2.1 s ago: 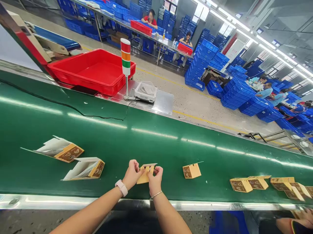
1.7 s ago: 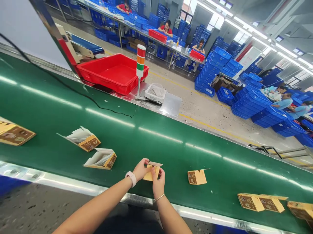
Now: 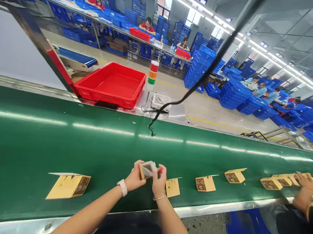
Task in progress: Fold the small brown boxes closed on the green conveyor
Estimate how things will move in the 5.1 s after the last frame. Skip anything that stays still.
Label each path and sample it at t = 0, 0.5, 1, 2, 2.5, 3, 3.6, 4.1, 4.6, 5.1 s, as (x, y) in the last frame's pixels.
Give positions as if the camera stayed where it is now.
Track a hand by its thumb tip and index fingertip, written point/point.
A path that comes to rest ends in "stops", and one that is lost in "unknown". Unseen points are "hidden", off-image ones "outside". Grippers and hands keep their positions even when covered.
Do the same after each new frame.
small brown box: (147, 170) (145, 177) (155, 178) (163, 172) stops
small brown box: (68, 186) (68, 186) (68, 186) (110, 189) (100, 178) stops
small brown box: hidden hidden outside outside outside outside (8, 154) outside stops
right hand: (152, 172)/(156, 166) (140, 193)/(145, 177) (156, 172)/(159, 173) (117, 199)/(123, 179) (116, 211)/(116, 198) (50, 173)/(58, 155) (85, 156)/(92, 153) (63, 176)/(71, 164) (46, 170)/(49, 168) (70, 167)/(85, 162)

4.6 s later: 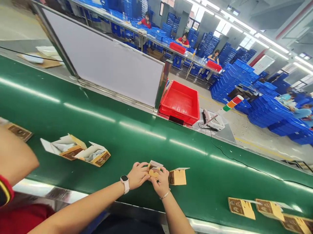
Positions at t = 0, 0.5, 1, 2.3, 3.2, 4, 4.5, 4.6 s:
small brown box: (154, 171) (161, 174) (147, 172) stops
small brown box: (95, 155) (95, 155) (106, 153) (129, 169) stops
small brown box: (66, 147) (66, 147) (66, 147) (95, 151) (92, 149) (101, 153) (114, 156) (116, 157)
left hand: (148, 176)/(150, 178) (155, 172)/(154, 166) (114, 167)/(118, 160) (102, 171)/(107, 155) (115, 168)/(120, 158) (125, 163)/(129, 159) (137, 163)/(136, 159) (138, 163)/(138, 159)
right hand: (149, 178)/(149, 176) (163, 179)/(169, 176) (119, 171)/(119, 161) (121, 175)/(127, 167) (120, 167)/(127, 152) (134, 158)/(138, 159) (138, 161)/(141, 161) (140, 161)/(142, 161)

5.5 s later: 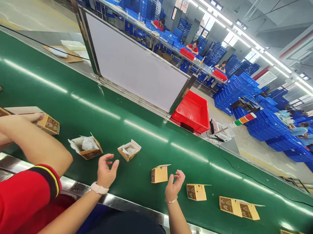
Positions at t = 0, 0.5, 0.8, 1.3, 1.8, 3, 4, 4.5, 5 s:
small brown box: (130, 151) (139, 154) (142, 157) (169, 170) (169, 170) (169, 170) (169, 170) (169, 170) hidden
small brown box: (87, 147) (87, 147) (87, 147) (87, 147) (120, 159) (142, 170) (147, 167) stops
small brown box: (45, 122) (45, 122) (45, 122) (45, 122) (45, 122) (45, 122) (109, 146) (118, 150) (131, 154)
small brown box: hidden outside outside outside outside outside outside outside (69, 141)
left hand: (118, 159)/(114, 154) (134, 159)/(135, 159) (139, 156)/(136, 154) (128, 167)/(124, 174) (116, 162)/(120, 159) (146, 167)/(143, 162) (116, 150)/(118, 148) (124, 148)/(122, 145) (68, 148)/(79, 143)
right hand: (168, 175)/(170, 171) (133, 162)/(134, 160) (145, 158)/(148, 158) (141, 175)/(146, 169) (114, 174)/(117, 161) (147, 166)/(150, 164) (120, 150)/(124, 153) (124, 148)/(128, 146) (84, 163)/(91, 144)

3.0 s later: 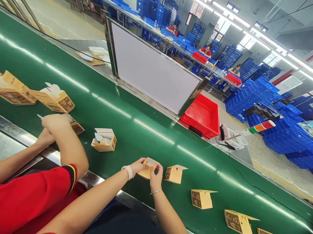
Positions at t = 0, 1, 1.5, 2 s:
small brown box: (148, 169) (154, 167) stops
small brown box: (104, 140) (125, 145) (129, 149) (138, 153)
small brown box: (74, 125) (74, 125) (74, 125) (92, 136)
left hand: (152, 167)/(149, 162) (125, 147)/(127, 146) (133, 146)/(131, 143) (85, 140)/(94, 137)
right hand: (152, 167)/(155, 164) (129, 147)/(133, 151) (133, 146)/(136, 144) (97, 156)/(105, 139)

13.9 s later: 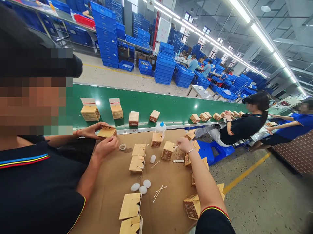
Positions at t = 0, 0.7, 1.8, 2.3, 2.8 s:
small brown box: (169, 151) (157, 169) stops
small brown box: (194, 147) (190, 147) (191, 160) (179, 169) (159, 179)
left hand: (113, 141)/(118, 143) (121, 151)/(125, 152) (121, 152)/(121, 156) (123, 147)/(126, 150) (119, 146)/(122, 152)
right hand: (179, 146)/(176, 147) (196, 146)/(192, 146) (197, 150)/(200, 153) (191, 168)/(186, 170) (176, 172)/(170, 169)

